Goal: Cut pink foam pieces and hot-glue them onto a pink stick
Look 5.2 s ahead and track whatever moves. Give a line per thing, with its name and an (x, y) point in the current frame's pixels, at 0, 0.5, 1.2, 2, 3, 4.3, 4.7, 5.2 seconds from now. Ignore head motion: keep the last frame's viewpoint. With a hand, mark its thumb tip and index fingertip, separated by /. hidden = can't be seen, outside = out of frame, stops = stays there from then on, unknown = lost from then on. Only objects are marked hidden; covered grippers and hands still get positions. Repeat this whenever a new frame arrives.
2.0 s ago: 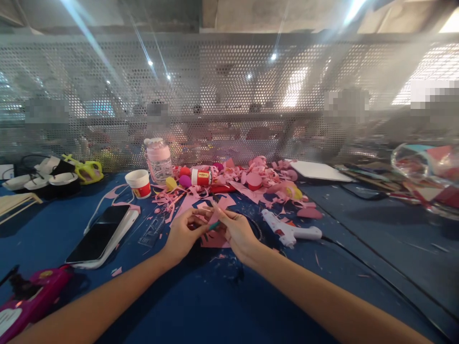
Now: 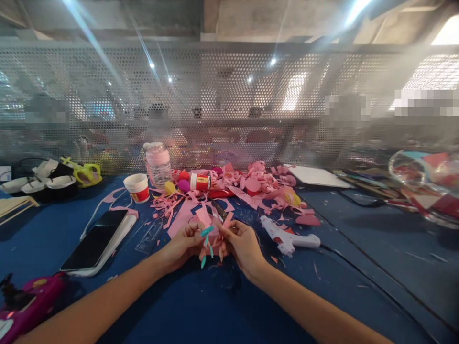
small pink foam piece: (214, 232) (216, 232) (215, 231) (218, 237) (212, 235) (203, 232) stops
left hand: (206, 234)/(203, 237) (208, 235)/(205, 236) (207, 232)/(205, 236) (211, 240)/(206, 246) (209, 231)/(206, 243) (198, 220)/(195, 235) stops
right hand: (218, 225)/(224, 230) (222, 221)/(216, 225) (220, 222)/(215, 230) (216, 230)/(216, 235) (213, 231)/(216, 242) (212, 237)/(207, 231) (207, 237)/(209, 230) (208, 234)/(209, 227)

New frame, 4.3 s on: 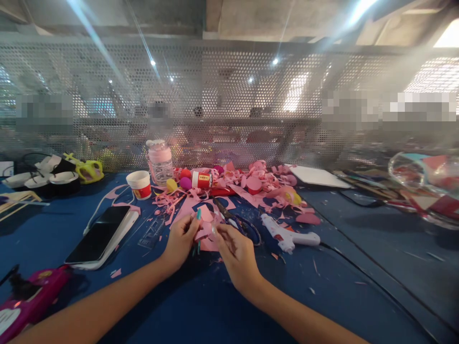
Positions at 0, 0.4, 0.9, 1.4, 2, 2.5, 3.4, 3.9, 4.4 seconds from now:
left hand: (201, 217)/(198, 231) (201, 217)/(199, 231) (202, 216)/(201, 230) (209, 223)/(207, 240) (206, 219)/(202, 235) (206, 221)/(204, 237) (212, 229)/(206, 237) (207, 225)/(203, 235) (204, 221)/(199, 233)
right hand: (215, 233)/(210, 227) (210, 233)/(212, 226) (211, 230)/(211, 223) (218, 223)/(219, 227) (221, 230)/(218, 218) (213, 229)/(213, 227) (212, 230)/(218, 225) (228, 222)/(226, 226) (212, 245)/(211, 233)

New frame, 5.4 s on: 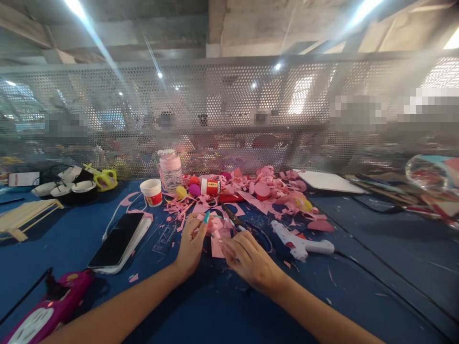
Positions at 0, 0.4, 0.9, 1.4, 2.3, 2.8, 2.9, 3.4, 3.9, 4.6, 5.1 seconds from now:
small pink foam piece: (215, 229) (217, 228) (220, 229) (221, 227) (227, 235) (230, 238) stops
left hand: (207, 220)/(214, 222) (206, 218)/(209, 220) (203, 216)/(206, 221) (206, 219)/(204, 210) (226, 231)/(226, 226) (228, 235)/(228, 236) (229, 238)/(225, 241) (222, 230)/(223, 243) (226, 231)/(221, 236) (230, 235)/(227, 243) (232, 241)/(231, 244)
right hand: (227, 247)/(219, 245) (228, 246)/(222, 243) (234, 240)/(230, 233) (240, 238)/(233, 232) (238, 247)/(228, 238) (241, 246)/(232, 239) (241, 246)/(232, 238) (240, 245)/(230, 235) (239, 248)/(233, 239) (234, 234)/(229, 244) (233, 231)/(235, 244)

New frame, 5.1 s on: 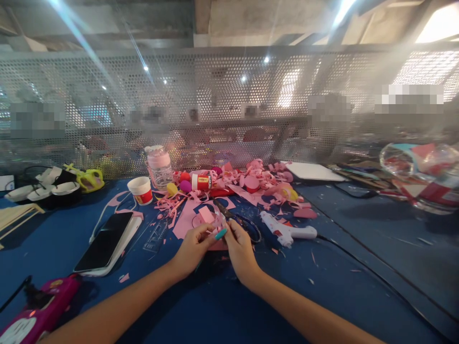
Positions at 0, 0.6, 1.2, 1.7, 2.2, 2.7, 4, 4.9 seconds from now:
left hand: (221, 233)/(221, 236) (218, 228)/(220, 237) (220, 232)/(218, 236) (220, 229)/(218, 236) (215, 226)/(216, 239) (219, 230)/(216, 239) (219, 227)/(223, 237) (217, 231)/(215, 244)
right hand: (223, 223)/(225, 235) (221, 223)/(222, 234) (224, 222)/(225, 236) (220, 227)/(222, 239) (220, 226)/(223, 239) (221, 228)/(222, 239) (220, 227)/(220, 239) (218, 230)/(216, 243)

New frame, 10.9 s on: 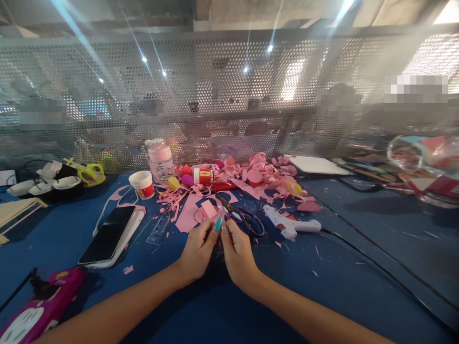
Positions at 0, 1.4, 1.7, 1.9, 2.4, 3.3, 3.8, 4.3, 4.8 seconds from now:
left hand: (220, 226)/(219, 237) (207, 221)/(215, 229) (218, 223)/(216, 234) stops

